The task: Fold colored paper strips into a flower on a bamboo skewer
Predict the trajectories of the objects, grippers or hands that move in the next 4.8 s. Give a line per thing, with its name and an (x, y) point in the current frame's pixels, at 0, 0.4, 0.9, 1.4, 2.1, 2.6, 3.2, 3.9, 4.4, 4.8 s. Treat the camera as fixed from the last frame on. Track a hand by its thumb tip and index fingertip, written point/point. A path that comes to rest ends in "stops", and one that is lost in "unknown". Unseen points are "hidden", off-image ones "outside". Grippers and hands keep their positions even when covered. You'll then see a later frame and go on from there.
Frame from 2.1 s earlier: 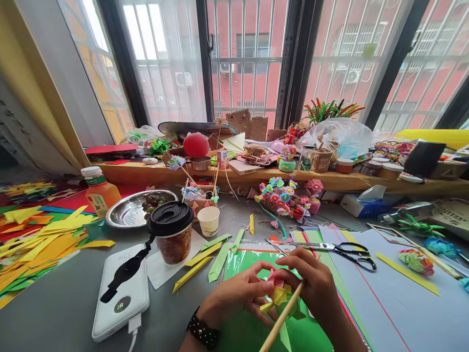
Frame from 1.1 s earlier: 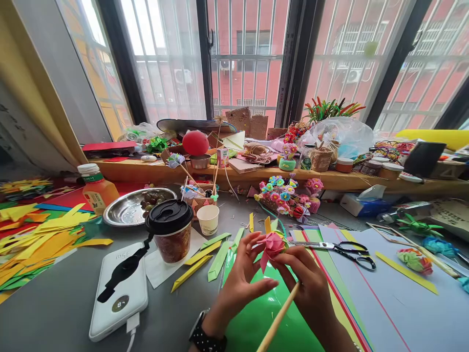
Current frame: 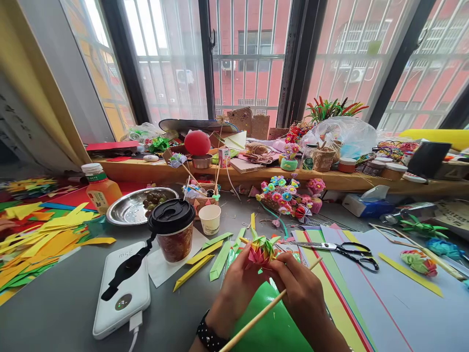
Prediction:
pink, yellow and green folded paper flower: (260, 252) (262, 253) (264, 258) (251, 248) (253, 251) (259, 253) (258, 254) (266, 254) (265, 254) (266, 260)
bamboo skewer: (277, 299) (278, 299) (286, 293) (275, 265) (279, 264) (273, 266) (274, 267) (288, 268) (288, 269) (288, 276)
left hand: (254, 244)/(265, 248) (256, 245)/(265, 253) (258, 246)/(267, 256) (243, 238)/(251, 244) (249, 242)/(260, 249) (255, 242)/(262, 255) (256, 245)/(264, 259) (265, 264)/(267, 264) (262, 266)/(267, 268) (264, 268)/(267, 272)
right hand: (274, 266)/(269, 266) (276, 267)/(272, 267) (275, 268)/(272, 271) (284, 279)/(269, 264) (277, 264)/(266, 261) (268, 267)/(268, 269) (269, 267)/(265, 269) (272, 263)/(267, 266) stops

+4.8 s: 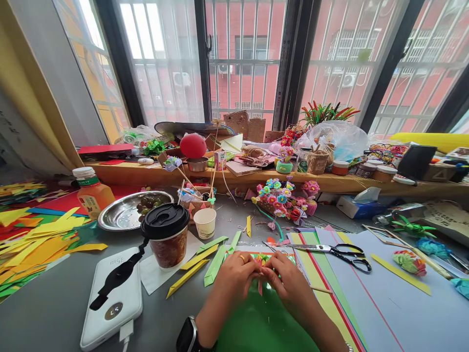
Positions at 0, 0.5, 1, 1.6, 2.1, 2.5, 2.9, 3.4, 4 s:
pink, yellow and green folded paper flower: (261, 264) (262, 265) (263, 260) (254, 262) (254, 259) (253, 256) (251, 256) (252, 258) (253, 259)
bamboo skewer: (282, 280) (279, 278) (284, 274) (266, 277) (267, 271) (265, 271) (263, 271) (264, 273) (266, 275)
left hand: (259, 272)/(262, 276) (262, 274)/(262, 282) (255, 262)/(253, 248) (249, 251)/(257, 249) (249, 249)/(252, 260) (245, 246)/(256, 255) (241, 246)/(255, 243) (243, 247)/(247, 234) (247, 248)/(264, 246)
right hand: (265, 267)/(265, 279) (266, 275)/(267, 282) (269, 264)/(268, 274) (264, 274)/(261, 281) (265, 270)/(261, 274) (262, 271)/(259, 273) (261, 271)/(258, 269) (262, 271)/(260, 275) (264, 273)/(263, 278)

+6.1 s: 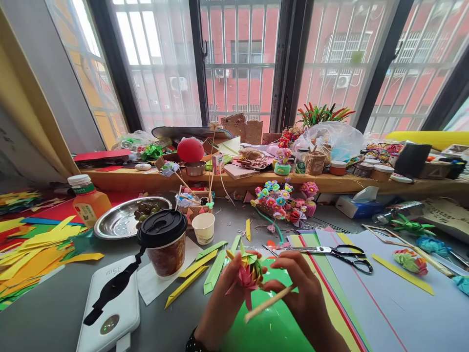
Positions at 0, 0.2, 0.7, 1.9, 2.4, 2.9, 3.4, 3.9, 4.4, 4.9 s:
pink, yellow and green folded paper flower: (249, 271) (238, 266) (256, 245) (268, 279) (266, 285) (265, 276) (266, 276) (265, 277) (276, 324) (272, 327)
bamboo skewer: (280, 295) (282, 281) (284, 266) (296, 263) (287, 254) (282, 285) (278, 300) (274, 296) (288, 280) (277, 273)
left hand: (240, 252)/(255, 255) (231, 247)/(248, 252) (238, 247)/(242, 248) (262, 268)/(268, 267) (262, 273)/(266, 272) (264, 271)/(264, 268) (263, 272)/(266, 268) (259, 272)/(262, 276) (272, 306)/(268, 300) (271, 302)/(263, 293)
right hand: (267, 279)/(271, 271) (277, 269)/(270, 253) (280, 261)/(281, 268) (284, 256)/(280, 260) (276, 262)/(270, 256) (274, 270)/(265, 263) (276, 271)/(266, 263) (271, 273)/(265, 268) (264, 295)/(276, 298) (262, 289)/(274, 293)

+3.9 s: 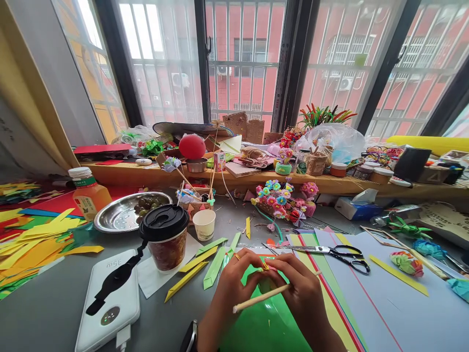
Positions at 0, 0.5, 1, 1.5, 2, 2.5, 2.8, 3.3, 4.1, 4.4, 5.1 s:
pink, yellow and green folded paper flower: (265, 274) (276, 319) (272, 322) (263, 308) (264, 307) (263, 304) (264, 305) (264, 307) (265, 308) (264, 305) (261, 307)
bamboo skewer: (275, 292) (289, 277) (278, 270) (267, 261) stops
left hand: (260, 269)/(263, 273) (273, 301)/(268, 296) (271, 298)/(264, 289) (265, 282)/(257, 277) (267, 281)/(261, 278) (265, 279)/(259, 278) (265, 279)/(259, 278) (264, 280)/(260, 278) (266, 285)/(260, 278) (266, 280)/(259, 276) (270, 282)/(261, 278)
right hand: (271, 269)/(266, 265) (265, 291)/(277, 294) (262, 285)/(274, 289) (262, 278)/(266, 277) (264, 278)/(268, 278) (263, 277)/(267, 277) (262, 275)/(267, 277) (265, 277)/(268, 278) (263, 284)/(269, 282) (264, 276)/(271, 278) (263, 276)/(269, 280)

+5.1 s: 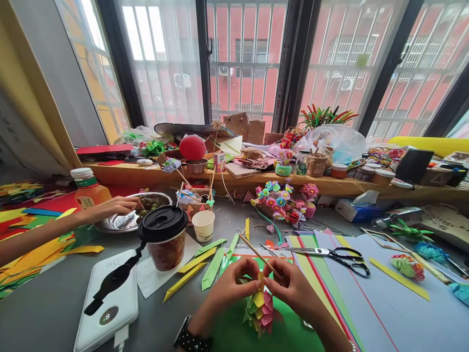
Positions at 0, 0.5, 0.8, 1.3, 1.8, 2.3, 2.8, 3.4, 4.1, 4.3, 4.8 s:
pink, yellow and green folded paper flower: (259, 309) (264, 310) (265, 309) (266, 306) (265, 304) (266, 306) (268, 304) (268, 303) (260, 287) (258, 292) (259, 287)
left hand: (267, 284)/(259, 279) (264, 287)/(258, 282) (265, 284)/(260, 281) (264, 279)/(257, 277) (264, 278)/(260, 275) (264, 280)/(258, 278) (265, 283)/(258, 280) (264, 280)/(260, 278) (256, 274)/(256, 276) (256, 274)/(255, 276) (255, 270)/(256, 273)
right hand: (260, 278)/(267, 282) (260, 280)/(266, 286) (264, 282)/(268, 285) (264, 278)/(268, 281) (263, 276)/(269, 281) (264, 276)/(268, 280) (265, 279)/(266, 281) (266, 278)/(266, 279) (263, 273)/(263, 275) (260, 272)/(261, 276) (262, 269)/(262, 274)

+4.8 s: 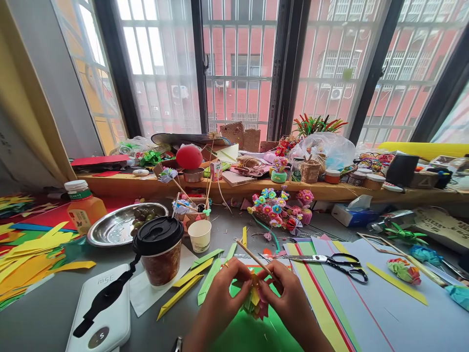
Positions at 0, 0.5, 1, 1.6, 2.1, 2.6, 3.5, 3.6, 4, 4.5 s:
bamboo skewer: (265, 269) (266, 272) (273, 276) (273, 280) (274, 280) (274, 282) (275, 290) (276, 285) stops
right hand: (259, 279)/(260, 284) (261, 282)/(261, 286) (265, 284)/(260, 279) (266, 283)/(257, 283) (267, 285)/(258, 283) (266, 286)/(258, 285) (265, 287)/(256, 287) (267, 284)/(259, 285) (267, 289)/(255, 282) (266, 282)/(260, 287)

